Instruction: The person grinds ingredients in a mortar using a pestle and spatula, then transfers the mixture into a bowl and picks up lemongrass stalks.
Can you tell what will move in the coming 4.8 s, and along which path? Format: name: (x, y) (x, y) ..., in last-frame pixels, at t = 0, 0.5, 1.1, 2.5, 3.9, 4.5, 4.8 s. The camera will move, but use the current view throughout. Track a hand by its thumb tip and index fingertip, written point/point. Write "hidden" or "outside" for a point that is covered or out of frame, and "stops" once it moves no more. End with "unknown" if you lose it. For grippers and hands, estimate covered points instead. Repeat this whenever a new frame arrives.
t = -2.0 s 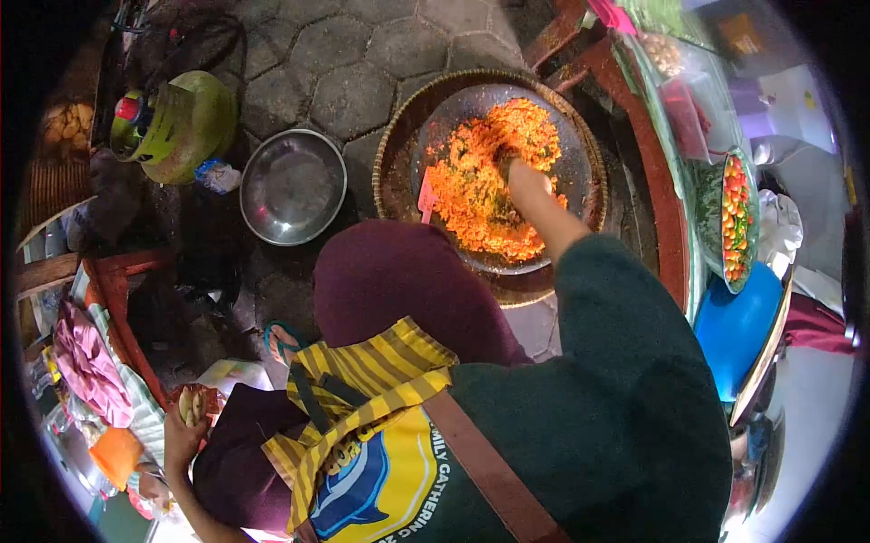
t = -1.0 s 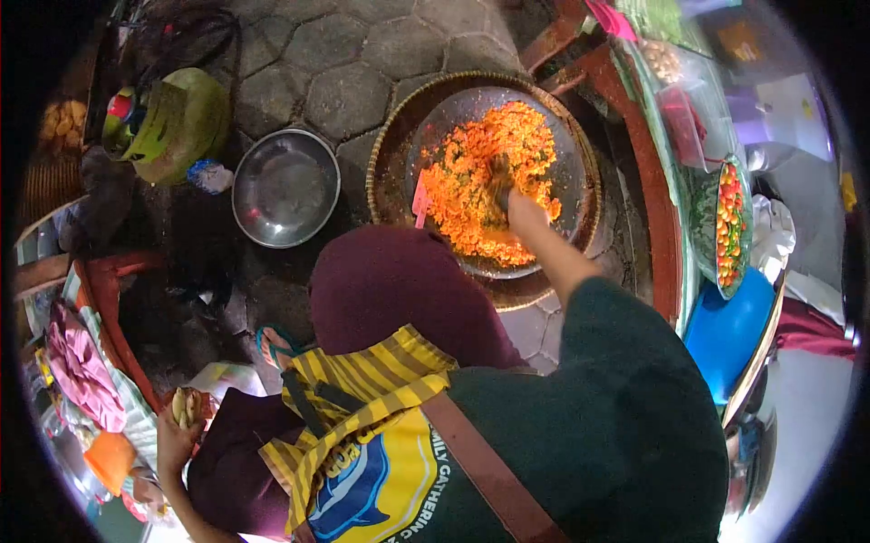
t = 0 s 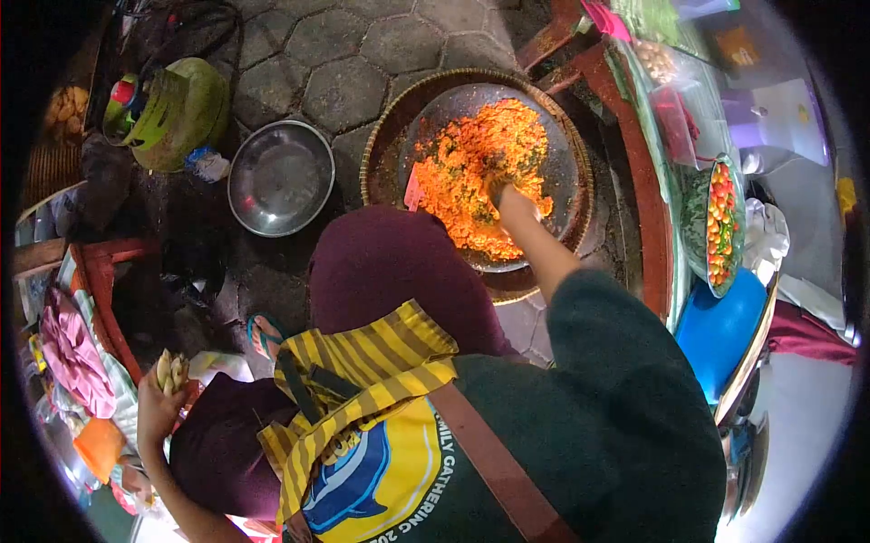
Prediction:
dark stone pestle: (499, 191) (516, 197) (498, 161) (491, 201) (570, 198) (545, 187) (506, 180)
right hand: (511, 219)/(518, 197) (525, 217)/(528, 206) (514, 177)/(515, 169) (507, 229)/(510, 198) (567, 220)/(581, 215) (552, 213)/(555, 202) (527, 207)/(524, 184)

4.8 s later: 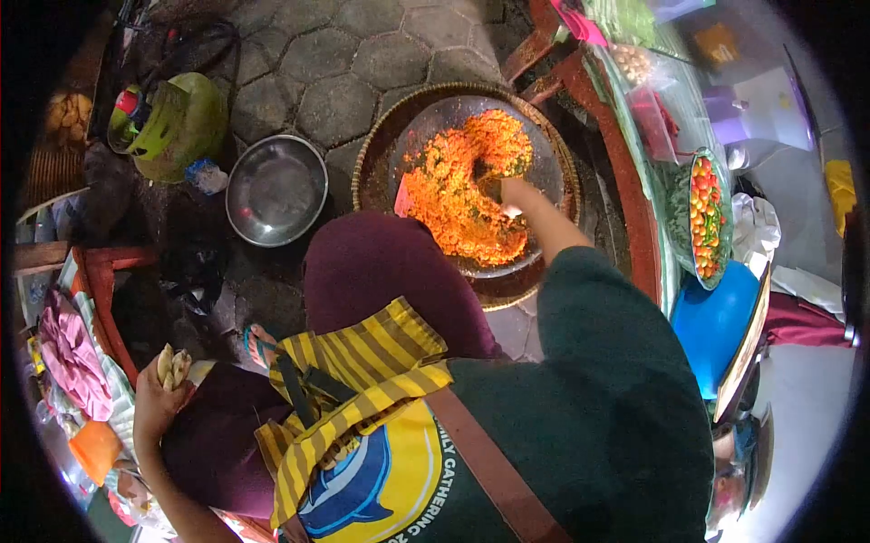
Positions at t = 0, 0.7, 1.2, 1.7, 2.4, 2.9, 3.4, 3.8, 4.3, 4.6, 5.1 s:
dark stone pestle: (492, 187) (491, 213) (496, 223) (478, 222) (486, 172) (485, 168) (483, 171) (475, 210) (495, 216) (490, 200) (484, 205)
bunch of lemongrass stalks: (173, 368) (167, 378) (171, 390) (171, 393) (170, 370) (168, 380) (165, 387) (163, 388) (168, 381) (166, 374) (163, 386)
left hand: (186, 385)/(174, 360) (184, 392)/(174, 379) (183, 396)/(177, 388) (185, 403)/(173, 390) (187, 386)/(175, 375) (183, 390)/(173, 380) (181, 402)/(173, 385) (176, 397)/(169, 383) (178, 394)/(173, 381) (181, 386)/(173, 369) (175, 396)/(169, 382)
right hand: (513, 212)/(510, 191) (509, 225)/(511, 214) (512, 239)/(510, 222) (493, 237)/(492, 223) (507, 204)/(509, 193) (505, 200)/(503, 181) (503, 200)/(502, 190) (495, 223)/(494, 217) (515, 229)/(511, 214) (510, 217)/(509, 211) (497, 225)/(498, 218)

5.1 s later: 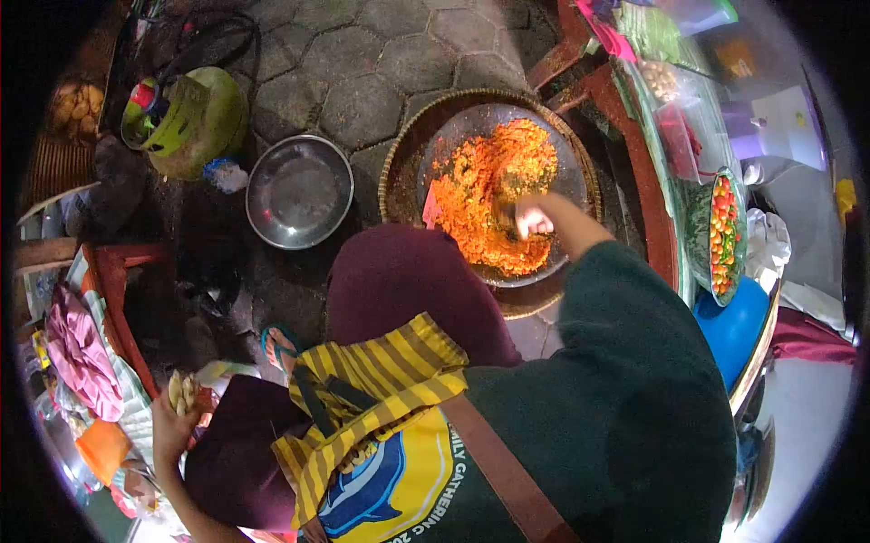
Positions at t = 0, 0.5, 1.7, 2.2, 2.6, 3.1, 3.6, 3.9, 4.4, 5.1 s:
dark stone pestle: (514, 217) (528, 190) (578, 232) stops
pink plastic spatula: (431, 208) (431, 208) (434, 210) (523, 266) (487, 207) (506, 262) (562, 270) (533, 229) (536, 232) (517, 262)
bunch of lemongrass stalks: (182, 394) (185, 376) (188, 391) (193, 406) (197, 405) (194, 405) (197, 406) (197, 398) (198, 392) (197, 401)
left hand: (195, 404)/(188, 389) (197, 391)/(187, 366) (204, 412)/(193, 387) (214, 426)/(199, 406) (218, 426)/(201, 405) (220, 424)/(203, 403) (221, 426)/(205, 404) (220, 418)/(205, 397) (217, 412)/(202, 389) (217, 414)/(203, 396)
right hand: (524, 236)/(525, 229) (548, 208)/(545, 199) (423, 251)/(441, 229) (532, 277)/(534, 271) (497, 218)/(499, 218) (526, 272)/(531, 267) (577, 273)/(575, 267) (554, 244)/(554, 241) (557, 246)/(559, 244) (539, 269)/(534, 263)

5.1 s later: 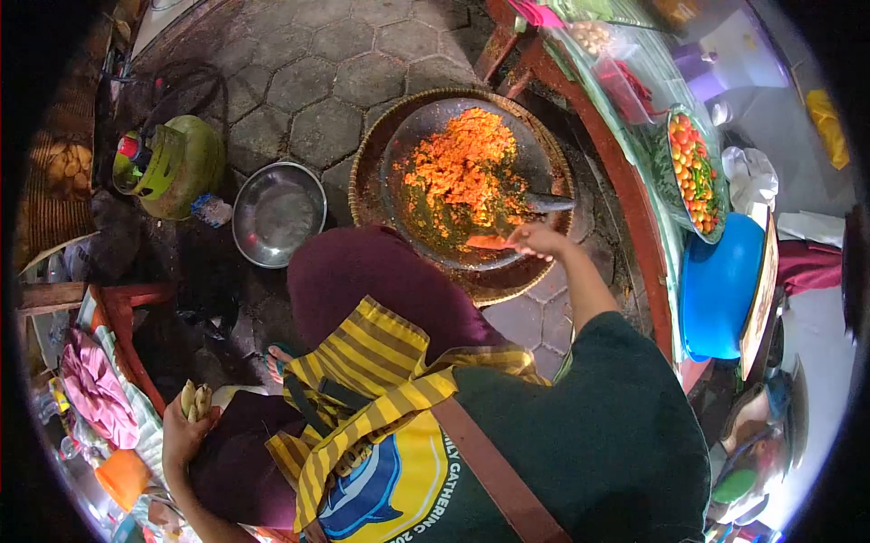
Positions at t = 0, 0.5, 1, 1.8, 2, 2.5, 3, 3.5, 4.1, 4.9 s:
pink plastic spatula: (491, 243) (455, 147) (492, 165) (502, 126) (474, 136) (467, 149) (501, 119) (528, 143) (473, 168) (406, 178)
round steel bowl: (279, 216) (279, 216) (279, 216) (279, 216) (279, 216) (281, 210) (277, 207) (289, 207) (309, 198) (357, 200)
bunch of lemongrass stalks: (196, 402) (191, 383) (192, 351) (223, 275) (240, 266) (260, 278) (239, 266) (234, 260) (245, 244) (291, 239)
left hand: (214, 413)/(201, 398) (205, 399)/(197, 380) (201, 369)/(197, 353) (237, 265)/(235, 266) (249, 248)/(241, 249) (264, 256)/(260, 262) (241, 245)/(238, 251) (241, 239)/(238, 245) (256, 227)/(252, 234) (303, 221)/(299, 225)
right hand: (511, 244)/(506, 240) (462, 165)/(460, 164) (503, 195)/(504, 186) (519, 142)/(519, 138) (494, 137)/(496, 135) (482, 160)/(480, 152) (520, 130)/(519, 128) (547, 148)/(546, 148) (479, 170)/(480, 166) (448, 197)/(442, 189)

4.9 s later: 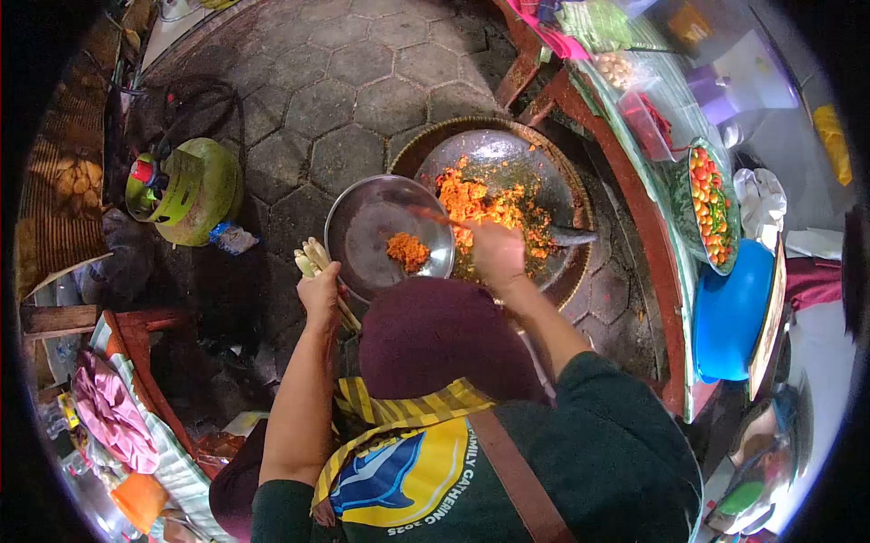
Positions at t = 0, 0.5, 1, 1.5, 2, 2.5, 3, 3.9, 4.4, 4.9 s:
pink plastic spatula: (438, 217) (494, 219) (491, 217) (480, 225) (457, 213) (488, 215) (472, 232) (544, 197) (552, 176) (537, 159)
round steel bowl: (389, 239) (379, 239) (387, 235) (393, 236) (389, 237) (390, 238) (394, 240) (335, 243) (306, 257) (316, 262)
bunch of lemongrass stalks: (322, 278) (310, 279) (317, 271) (322, 278) (321, 282) (322, 278) (323, 279) (283, 307) (274, 323) (276, 319)
left hand: (335, 260)/(330, 264) (326, 268)/(321, 273) (335, 262)/(332, 267) (341, 269)/(335, 273) (337, 270)/(331, 275) (340, 265)/(333, 273) (342, 268)/(337, 274) (285, 285)/(283, 290) (271, 301)/(269, 307) (276, 298)/(274, 303)
right hand: (480, 237)/(474, 229) (508, 233)/(519, 242) (500, 229)/(500, 233) (505, 250)/(505, 244) (460, 221)/(464, 238) (490, 229)/(489, 231) (501, 260)/(494, 248) (564, 217)/(560, 212) (564, 180)/(569, 178) (551, 163)/(556, 164)

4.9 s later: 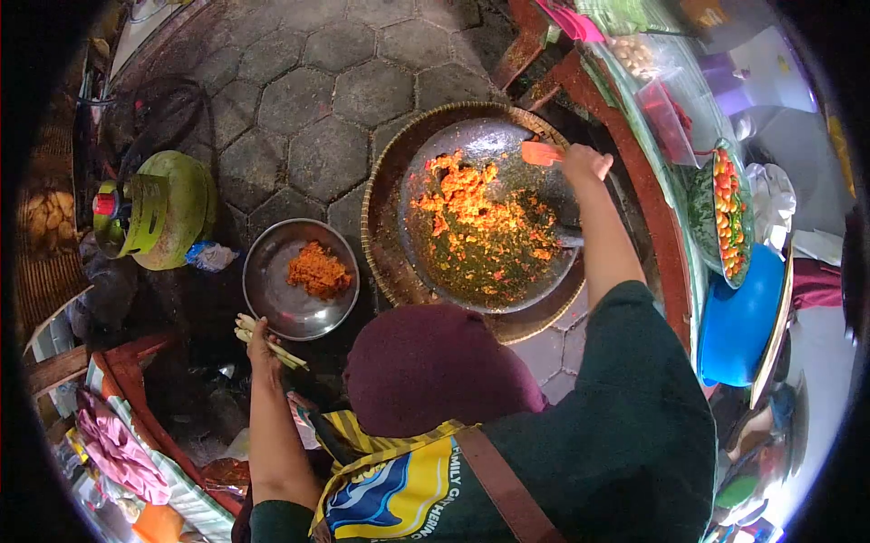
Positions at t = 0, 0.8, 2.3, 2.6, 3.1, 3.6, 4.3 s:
pink plastic spatula: (542, 153) (491, 169) (561, 174) (516, 160) (549, 184) (504, 197) (565, 258)
bunch of lemongrass stalks: (265, 339) (175, 512) (196, 497) (195, 496) (195, 490) (196, 493) (195, 486)
left hand: (262, 318)/(261, 323) (187, 503)/(170, 492) (212, 497)/(191, 482) (212, 495)/(185, 478) (211, 490)/(198, 480) (213, 493)/(197, 477) (211, 482)/(197, 468)
right hand: (559, 158)/(563, 159) (519, 158)/(520, 158) (580, 189)/(582, 192) (545, 165)/(549, 164) (577, 181)/(580, 182) (542, 192)/(542, 191) (587, 261)/(587, 253)

